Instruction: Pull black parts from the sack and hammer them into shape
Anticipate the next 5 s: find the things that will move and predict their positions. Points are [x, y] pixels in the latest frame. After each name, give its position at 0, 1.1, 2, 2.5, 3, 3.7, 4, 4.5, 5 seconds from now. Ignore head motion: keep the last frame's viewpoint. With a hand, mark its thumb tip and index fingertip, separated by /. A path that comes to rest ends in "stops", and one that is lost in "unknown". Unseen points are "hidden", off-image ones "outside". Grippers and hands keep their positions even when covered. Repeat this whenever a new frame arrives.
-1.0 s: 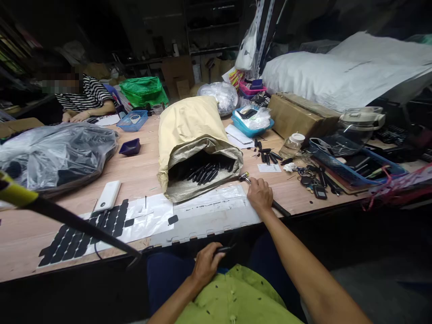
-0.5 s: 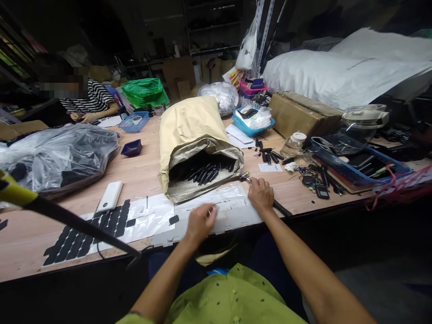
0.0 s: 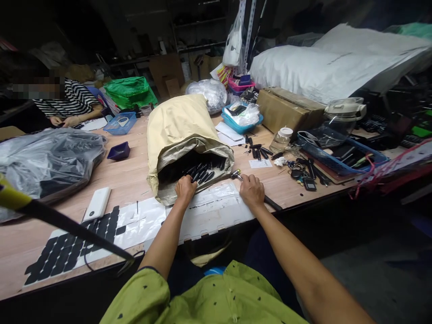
small hammer with black handle: [257, 192] [241, 202] [254, 190] [259, 193] [257, 193] [258, 194] [256, 193] [257, 193] [242, 202]
black plastic part: hidden [213, 194] [214, 195] [228, 231] [216, 249] hidden hidden hidden hidden
black plastic part: hidden hidden hidden hidden hidden hidden [198, 179] [214, 194] [216, 194]
left hand: [192, 183]/[192, 180] [212, 198]/[213, 193] [214, 197]/[214, 194] [224, 233]/[227, 228] [214, 257]/[215, 246] [193, 180]/[193, 178] [198, 182]/[198, 180] [212, 198]/[212, 194] [215, 197]/[215, 194]
right hand: [243, 182]/[241, 177] [233, 193]/[226, 186] [246, 184]/[241, 177] [247, 182]/[244, 177] [246, 183]/[243, 177] [245, 183]/[243, 178] [245, 183]/[243, 177] [245, 183]/[243, 178] [231, 194]/[225, 189]

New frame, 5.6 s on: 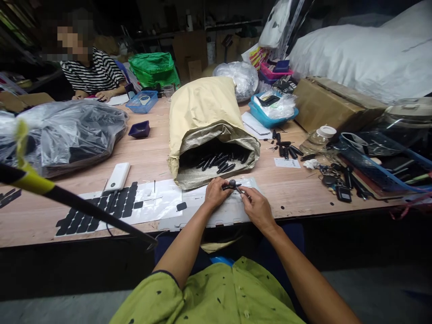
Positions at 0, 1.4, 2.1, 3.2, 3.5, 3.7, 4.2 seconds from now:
small hammer with black handle: [254, 202] [277, 190] [278, 192] [276, 191] [264, 198] [258, 203] [263, 204]
left hand: [230, 189]/[230, 186] [219, 236]/[221, 230] [218, 166]/[219, 167] [226, 190]/[228, 186] stops
right hand: [243, 193]/[235, 187] [264, 180]/[264, 172] [265, 180]/[263, 173] [266, 180]/[261, 174] [255, 188]/[249, 181] [248, 193]/[242, 186] [251, 193]/[244, 186]

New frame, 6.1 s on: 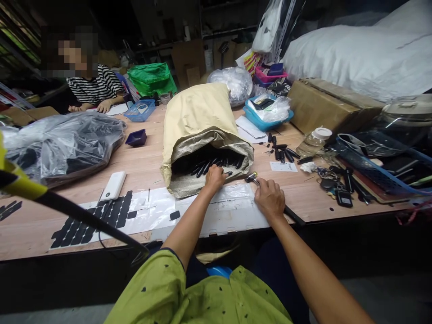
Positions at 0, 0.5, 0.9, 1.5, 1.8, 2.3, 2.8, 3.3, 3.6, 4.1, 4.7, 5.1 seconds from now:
small hammer with black handle: [273, 200] [273, 198] [273, 199] [257, 209] [251, 209] [276, 198] [274, 196] [275, 197] [274, 196] [273, 197] [272, 196] [260, 209]
black plastic part: hidden [228, 191] [226, 193] [227, 194] [227, 193] [230, 196] [233, 252] hidden hidden hidden hidden hidden
black plastic part: hidden hidden hidden hidden hidden hidden hidden hidden hidden [199, 171] [229, 193] [228, 193]
left hand: [225, 174]/[224, 174] [227, 193]/[228, 190] [226, 195]/[227, 193] [226, 196]/[228, 194] [226, 196]/[228, 194] [230, 197]/[229, 195] [234, 259]/[235, 256] unknown
right hand: [259, 187]/[257, 180] [259, 187]/[257, 180] [260, 186]/[257, 180] [245, 199]/[238, 191] [239, 202]/[231, 194] [260, 184]/[255, 179] [260, 185]/[256, 179] [259, 185]/[256, 178] [258, 185]/[255, 178] [256, 185]/[254, 178] [257, 184]/[255, 178] [249, 197]/[242, 188]

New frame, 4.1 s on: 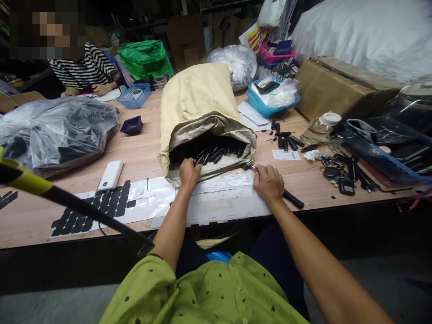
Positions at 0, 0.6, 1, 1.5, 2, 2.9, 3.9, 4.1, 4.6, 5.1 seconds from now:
small hammer with black handle: [273, 185] [272, 185] [260, 197] [254, 199] [277, 188] [277, 184] [275, 184] [275, 184] [272, 189] [258, 199]
black plastic part: [198, 160] [229, 183] [228, 182] [228, 182] [229, 182] hidden hidden hidden hidden hidden
black plastic part: hidden hidden hidden hidden hidden hidden [210, 166] [226, 182] stops
left hand: [198, 165]/[197, 164] [225, 185]/[226, 182] [225, 185]/[226, 182] [226, 185]/[227, 182] [227, 185]/[228, 181] [216, 231]/[220, 224] [209, 170]/[209, 167] [222, 183]/[223, 180] [224, 184]/[225, 182] [224, 185]/[226, 182]
right hand: [257, 174]/[254, 167] [258, 173]/[255, 167] [249, 185]/[242, 177] [240, 189]/[234, 181] [265, 176]/[259, 169] [263, 171]/[261, 165] [262, 172]/[260, 165] [262, 172]/[260, 165] [260, 177]/[254, 168] [244, 188]/[237, 181]

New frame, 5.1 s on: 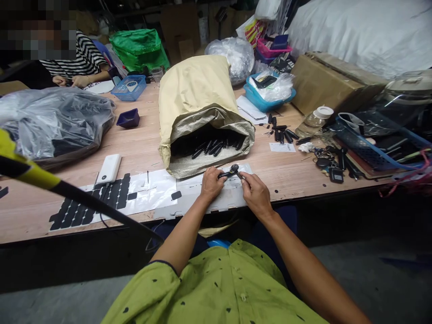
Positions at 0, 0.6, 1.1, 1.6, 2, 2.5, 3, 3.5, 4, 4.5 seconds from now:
small hammer with black handle: [255, 190] [273, 183] [271, 177] [270, 177] [270, 178] [267, 177] [267, 178] [267, 176] [270, 176] [253, 188]
black plastic part: hidden hidden hidden hidden hidden hidden [196, 156] [234, 161] [227, 170] [225, 173]
left hand: [223, 177]/[225, 175] [226, 179]/[225, 176] [227, 185]/[228, 183] [214, 221]/[216, 214] [224, 186]/[225, 178] [194, 153]/[191, 150] [199, 156]/[199, 154] [232, 163]/[234, 160] [223, 174]/[225, 169] [223, 175]/[225, 175]
right hand: [242, 180]/[236, 173] [260, 171]/[253, 165] [258, 167]/[256, 161] [257, 166]/[255, 161] [257, 167]/[256, 161] [255, 168]/[254, 161] [255, 167]/[253, 161] [254, 167]/[253, 161] [256, 166]/[254, 161] [243, 178]/[235, 171]

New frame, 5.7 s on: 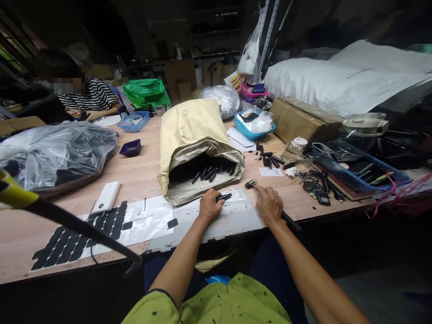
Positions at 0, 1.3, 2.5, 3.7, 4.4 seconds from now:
small hammer with black handle: [271, 205] [275, 208] [275, 211] [256, 217] [260, 212]
black plastic part: hidden hidden [194, 180] [223, 202] [224, 201]
left hand: [221, 200]/[222, 197] [213, 261]/[217, 264] [198, 184]/[196, 182] [223, 204]/[224, 202] [224, 205]/[224, 202]
right hand: [259, 192]/[254, 186] [260, 192]/[257, 187] [260, 198]/[257, 191] [242, 204]/[236, 198] [249, 200]/[243, 193]

